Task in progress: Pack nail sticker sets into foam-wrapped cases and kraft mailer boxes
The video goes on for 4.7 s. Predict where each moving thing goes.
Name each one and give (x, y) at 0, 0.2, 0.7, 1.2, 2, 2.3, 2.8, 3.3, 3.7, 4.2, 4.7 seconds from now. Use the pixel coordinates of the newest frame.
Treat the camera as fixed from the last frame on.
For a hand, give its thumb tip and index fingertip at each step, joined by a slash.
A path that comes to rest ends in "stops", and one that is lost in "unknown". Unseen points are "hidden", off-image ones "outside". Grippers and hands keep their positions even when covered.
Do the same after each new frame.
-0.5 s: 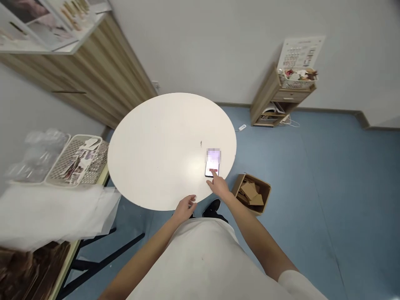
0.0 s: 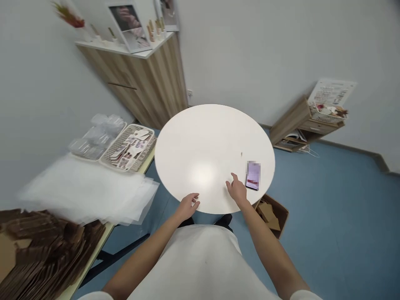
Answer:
purple nail sticker card: hidden hidden hidden hidden hidden hidden (119, 152) (121, 154) (122, 155) (116, 162) (130, 181)
left hand: (199, 202)/(200, 195) (173, 196)/(174, 190) (141, 200)/(141, 194) (115, 190)/(117, 184) (120, 160)/(117, 153) (121, 162)/(121, 152) (121, 166)/(122, 156) (122, 169)/(123, 161) (124, 169)/(124, 163) (113, 169)/(111, 164) (124, 179)/(127, 175)
right hand: (228, 182)/(232, 175) (195, 183)/(197, 173) (162, 185)/(161, 180) (134, 178)/(134, 173) (124, 158)/(123, 151) (124, 158)/(121, 150) (124, 157)/(122, 153) (125, 157)/(124, 150) (124, 156)/(124, 150) (113, 160)/(122, 154) (133, 181)/(139, 183)

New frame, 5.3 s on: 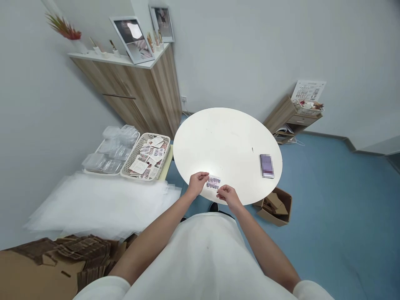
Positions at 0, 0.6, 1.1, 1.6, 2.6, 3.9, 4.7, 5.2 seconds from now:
purple nail sticker card: (213, 182) (222, 175) (196, 173) (188, 167) (185, 161) (182, 156) stops
left hand: (209, 177)/(209, 175) (216, 175)/(216, 175) (191, 173)/(190, 175) (185, 170)/(184, 166) (183, 173)/(185, 167) (178, 169)/(176, 162) (154, 202)/(153, 195) (106, 188)/(101, 182)
right hand: (218, 190)/(220, 192) (229, 173)/(228, 173) (200, 179)/(200, 168) (192, 172)/(194, 165) (189, 173)/(187, 167) (189, 172)/(186, 165) (178, 188)/(173, 183) (129, 177)/(126, 174)

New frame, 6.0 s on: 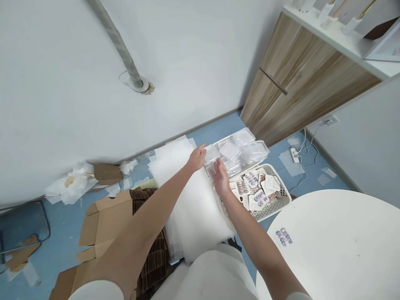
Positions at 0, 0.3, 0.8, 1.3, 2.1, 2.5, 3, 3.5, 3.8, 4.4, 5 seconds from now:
clear hinged plastic case: (211, 154) (212, 154) (221, 191) outside outside outside outside outside outside outside outside
left hand: (205, 150)/(207, 144) (204, 151)/(206, 147) (216, 190)/(215, 180) outside/(265, 290) outside outside outside outside outside outside outside
right hand: (222, 165)/(220, 157) (223, 165)/(220, 158) (231, 209)/(234, 193) outside outside outside outside outside outside outside outside

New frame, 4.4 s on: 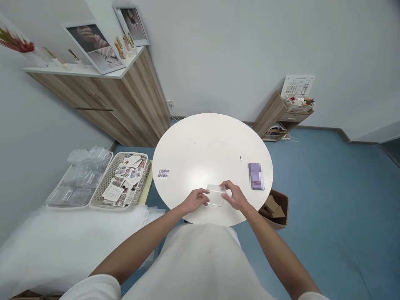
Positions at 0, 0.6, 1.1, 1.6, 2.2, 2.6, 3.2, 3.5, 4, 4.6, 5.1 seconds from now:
clear hinged plastic case: (216, 196) (216, 191) (214, 196) (211, 193) (213, 189) stops
left hand: (209, 199)/(210, 196) (211, 198)/(211, 193) (209, 202)/(209, 195) (209, 202)/(205, 192) (211, 201)/(210, 193) (212, 200)/(207, 190) (195, 203)/(195, 194) (163, 193)/(163, 187) (159, 183)/(160, 170) (160, 183)/(162, 172) (162, 185)/(162, 173)
right hand: (222, 194)/(221, 188) (230, 187)/(227, 182) (220, 203)/(221, 195) (217, 202)/(219, 193) (220, 200)/(219, 194) (220, 198)/(219, 191) (217, 199)/(215, 195) (187, 202)/(185, 200) (167, 182)/(168, 170) (168, 182)/(168, 173) (170, 184)/(168, 174)

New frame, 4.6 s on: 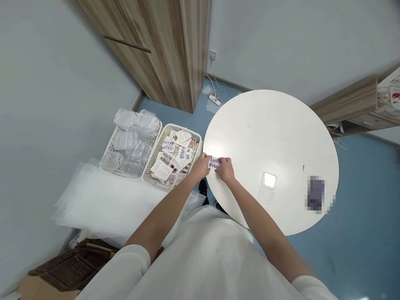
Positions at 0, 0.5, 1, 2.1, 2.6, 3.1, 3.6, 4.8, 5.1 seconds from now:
purple nail sticker card: (214, 163) (216, 166) (243, 186) (267, 193) (266, 193) (267, 194) (264, 196) (258, 225) (258, 227)
clear hinged plastic case: (266, 193) (266, 193) (266, 193) (266, 193) (267, 190) (268, 191) (264, 194) (259, 222) (259, 226)
left hand: (209, 169)/(212, 157) (212, 172)/(212, 158) (236, 190)/(240, 175) (258, 198)/(262, 186) (258, 199)/(261, 184) (261, 199)/(258, 185) (258, 197)/(254, 192) (252, 222)/(246, 213) (250, 223)/(246, 214)
right hand: (217, 170)/(218, 161) (220, 175)/(220, 162) (245, 193)/(248, 180) (267, 201)/(271, 188) (267, 201)/(271, 189) (269, 203)/(275, 189) (269, 202)/(268, 191) (275, 220)/(267, 206) (274, 224)/(267, 213)

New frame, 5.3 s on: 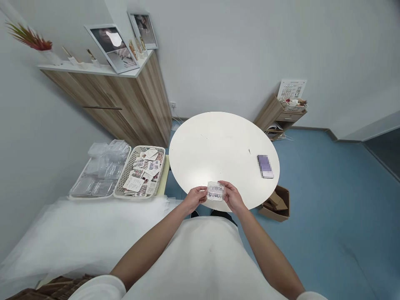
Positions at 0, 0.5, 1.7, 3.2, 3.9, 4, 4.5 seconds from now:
purple nail sticker card: (215, 193) (222, 190) (233, 187) (180, 161) stops
clear hinged plastic case: (215, 192) (222, 189) (232, 187) (180, 161) stops
left hand: (209, 191)/(209, 190) (213, 187)/(215, 188) (229, 194)/(224, 189) (180, 167)/(177, 162) (178, 166)/(176, 162) (178, 166)/(176, 162) (184, 182)/(181, 179)
right hand: (223, 187)/(219, 183) (230, 187)/(226, 181) (238, 189)/(238, 185) (182, 168)/(187, 161) (182, 170)/(189, 160) (182, 170)/(190, 160) (195, 183)/(197, 174)

